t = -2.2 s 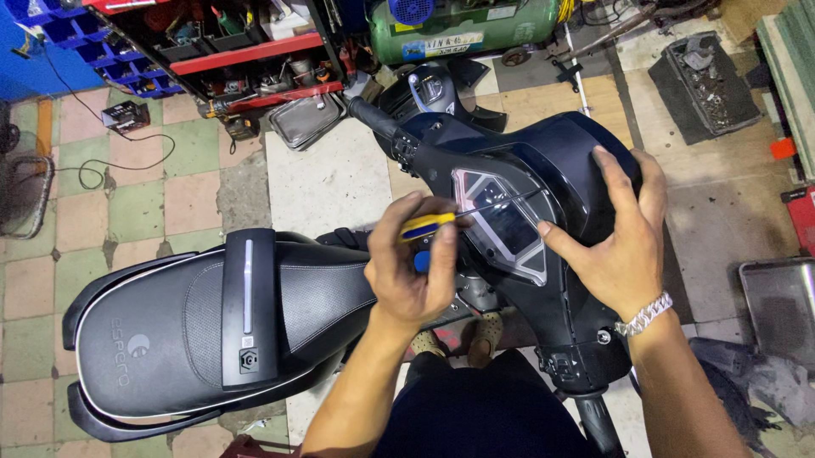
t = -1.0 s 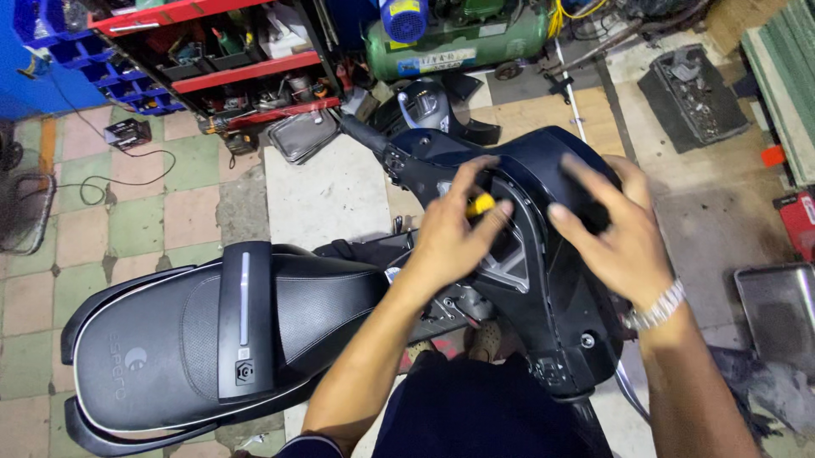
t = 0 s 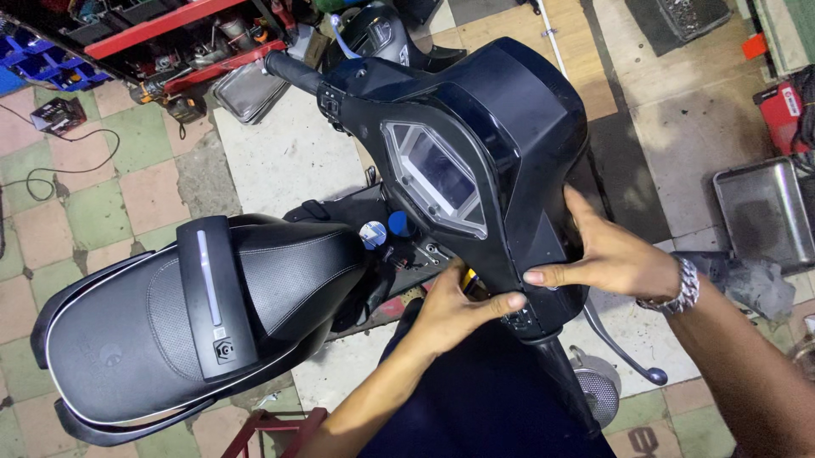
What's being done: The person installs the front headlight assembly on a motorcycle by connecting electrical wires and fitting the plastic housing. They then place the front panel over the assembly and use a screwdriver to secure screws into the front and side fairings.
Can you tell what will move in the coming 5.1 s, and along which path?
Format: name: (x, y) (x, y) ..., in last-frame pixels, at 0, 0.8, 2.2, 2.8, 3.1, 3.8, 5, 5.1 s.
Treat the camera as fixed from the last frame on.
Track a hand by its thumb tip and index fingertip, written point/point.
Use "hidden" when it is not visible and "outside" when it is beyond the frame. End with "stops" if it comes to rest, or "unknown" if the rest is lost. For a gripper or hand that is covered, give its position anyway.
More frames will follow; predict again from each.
yellow-handled screwdriver: (469, 276) (373, 303) (463, 359) (398, 206) (461, 283) (479, 302) (482, 294) (483, 294)
black scooter handlebar with headlight housing: (478, 165) (472, 170) (482, 174) (502, 172) (469, 168) (461, 161) (464, 148) (463, 143)
left hand: (517, 299)/(499, 260) (416, 288)/(416, 304) (547, 404)/(459, 371) (468, 214)/(446, 245) (502, 288)/(489, 279) (516, 331)/(511, 287) (536, 299)/(506, 261) (537, 300)/(504, 264)
right hand: (537, 285)/(559, 184) (525, 322)/(575, 193) (519, 324)/(579, 235) (511, 311)/(532, 255) (545, 273)/(571, 200) (546, 314)/(559, 200) (548, 296)/(535, 277) (558, 301)/(541, 276)

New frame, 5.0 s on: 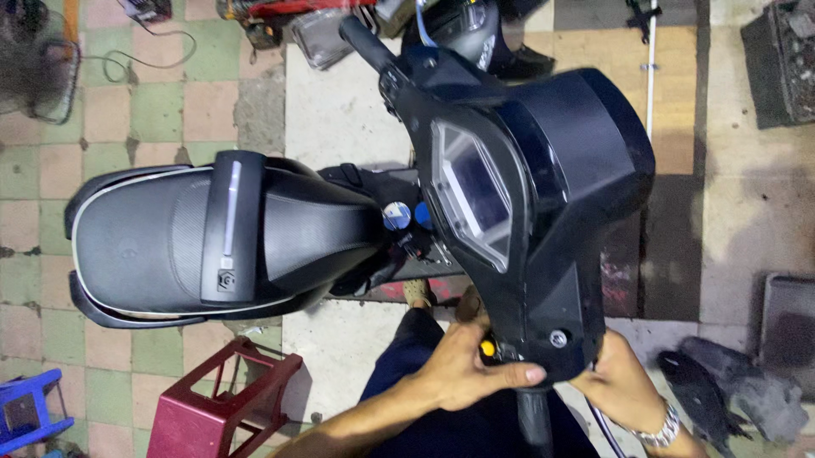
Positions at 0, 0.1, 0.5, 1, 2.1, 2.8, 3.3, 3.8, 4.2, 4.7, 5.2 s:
yellow-handled screwdriver: (486, 347) (487, 347) (452, 241) (419, 141) (422, 139) hidden hidden hidden (478, 264) (472, 251) (455, 213)
black scooter handlebar with headlight housing: (522, 184) (522, 179) (522, 190) (546, 189) (537, 173) (551, 202) (539, 181) (500, 157) (500, 157) (500, 157) (517, 147)
left hand: (541, 379)/(523, 321) (541, 380)/(520, 323) (451, 221)/(470, 242) (415, 96)/(439, 114) (423, 93)/(454, 97) (454, 128)/(469, 144) (435, 183)/(452, 188) (471, 269)/(468, 259) (516, 252)/(483, 236) (503, 245)/(475, 222) (496, 185)/(450, 228)
right hand: (553, 365)/(547, 339) (561, 376)/(553, 341) (477, 128)/(520, 42) (435, 144)/(472, 66) (470, 103)/(523, 57) (453, 159)/(521, 79) (672, 179)/(661, 155) (545, 285)/(552, 259) (509, 262)/(520, 255) (532, 258)/(536, 250) (551, 173)/(612, 169)

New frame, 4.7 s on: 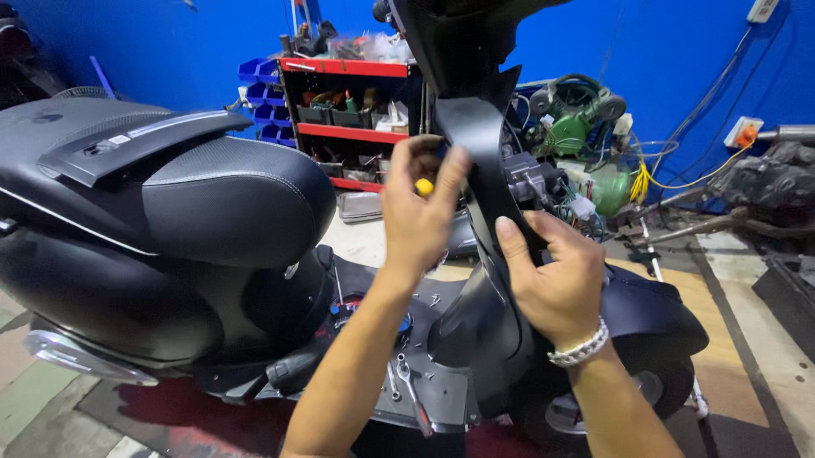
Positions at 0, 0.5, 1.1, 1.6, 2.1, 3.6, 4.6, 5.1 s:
yellow-handled screwdriver: (423, 187) (410, 36) (392, 63) (432, 22) (438, 23) outside outside outside
black scooter handlebar with headlight housing: (465, 32) (488, 8) outside (478, 5) outside outside outside outside
left hand: (463, 154)/(435, 136) (462, 40)/outside (417, 46)/(408, 28) (467, 32)/(438, 3) (485, 28)/outside (468, 21)/outside (489, 6)/outside (492, 4)/outside
right hand: (506, 224)/(514, 226) (524, 57)/outside (504, 52)/outside (497, 51)/outside (487, 42)/outside (536, 9)/outside outside (545, 9)/outside

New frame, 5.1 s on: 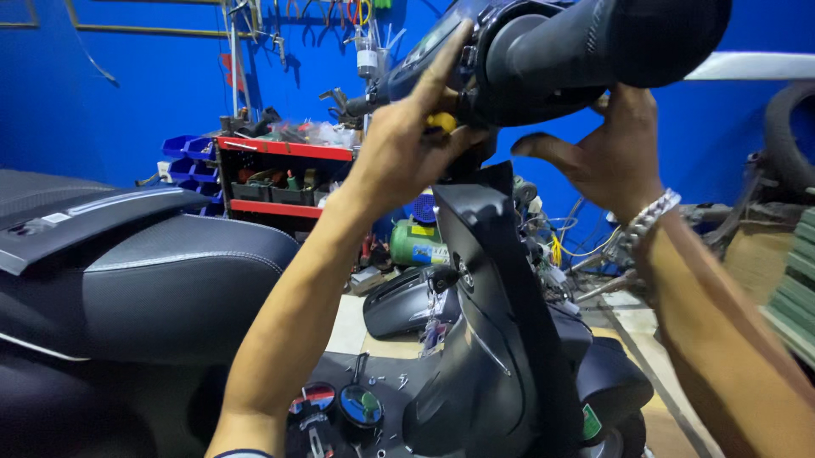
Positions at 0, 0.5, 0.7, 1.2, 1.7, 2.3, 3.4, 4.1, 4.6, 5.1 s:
yellow-handled screwdriver: (441, 122) (399, 107) (401, 114) (423, 110) hidden hidden hidden hidden (557, 452) (526, 295)
black scooter handlebar with headlight housing: (503, 64) (472, 76) (471, 82) (479, 72) (486, 69) (475, 78) (447, 116) (418, 215) (407, 183) (402, 174)
left hand: (477, 133)/(438, 34) (428, 183)/(407, 61) (432, 181)/(408, 62) (481, 136)/(413, 54) (452, 147)/(442, 106) (428, 146)/(407, 110) (428, 186)/(413, 179) outside (571, 423)/(558, 438) (532, 277)/(519, 291)
right hand: (513, 139)/(553, 73) (492, 152)/(498, 112) (486, 151)/(496, 111) (491, 135)/(500, 106) (483, 124)/(534, 54) (475, 119)/(517, 44) (527, 145)/(508, 140) (519, 208)/(491, 221) (450, 152)/(429, 164) (447, 164)/(428, 169)

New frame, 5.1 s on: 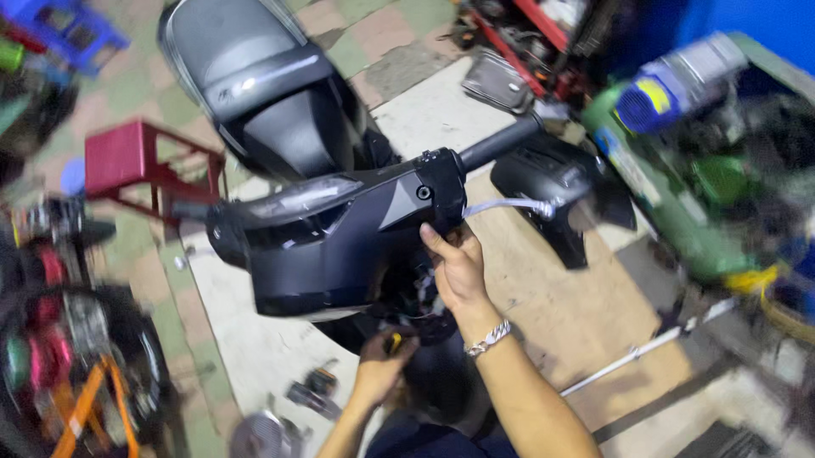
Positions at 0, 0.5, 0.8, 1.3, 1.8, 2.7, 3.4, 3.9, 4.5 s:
yellow-handled screwdriver: (395, 341) (415, 269) (412, 275) (355, 326) (294, 382) (236, 287) (248, 297) hidden hidden
black scooter handlebar with headlight housing: (334, 235) (317, 231) (297, 239) (273, 251) (268, 245) (279, 221) (261, 228) (271, 222) (300, 229)
left hand: (415, 339)/(413, 332) (392, 255)/(406, 250) (380, 262)/(392, 246) (381, 282)/(387, 265) (257, 371)/(267, 368) (228, 256)/(246, 257) (241, 271)/(270, 264) (236, 272)/(273, 260) (252, 278)/(289, 260)
right hand: (429, 228)/(438, 205) (504, 112)/(484, 103) (392, 145)/(391, 170) (378, 204)/(392, 225) (245, 200)/(267, 217) (253, 207)/(276, 222) (242, 232)/(267, 229) (243, 233)/(289, 245) (253, 221)/(295, 241)

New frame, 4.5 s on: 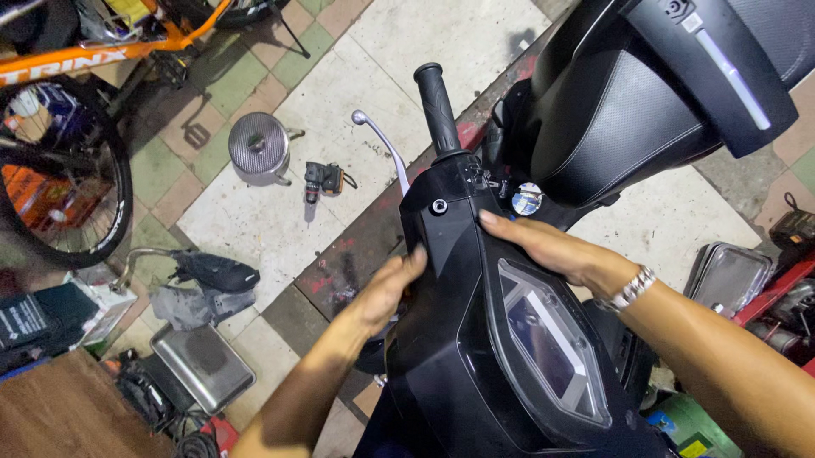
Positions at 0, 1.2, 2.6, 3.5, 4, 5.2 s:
yellow-handled screwdriver: hidden (408, 346) (377, 445) (478, 348) (454, 374) (435, 358)
black scooter handlebar with headlight housing: (497, 350) (522, 347) outside stops
left hand: (420, 241)/(452, 245) (437, 341)/(435, 300) (340, 400)/(361, 397) (415, 304)/(415, 295) (415, 311)/(417, 321) (411, 332)/(413, 339)
right hand: (489, 214)/(475, 249) (437, 243)/(462, 260) outside (459, 344)/(465, 328) (446, 371)/(460, 368) (424, 356)/(437, 364)

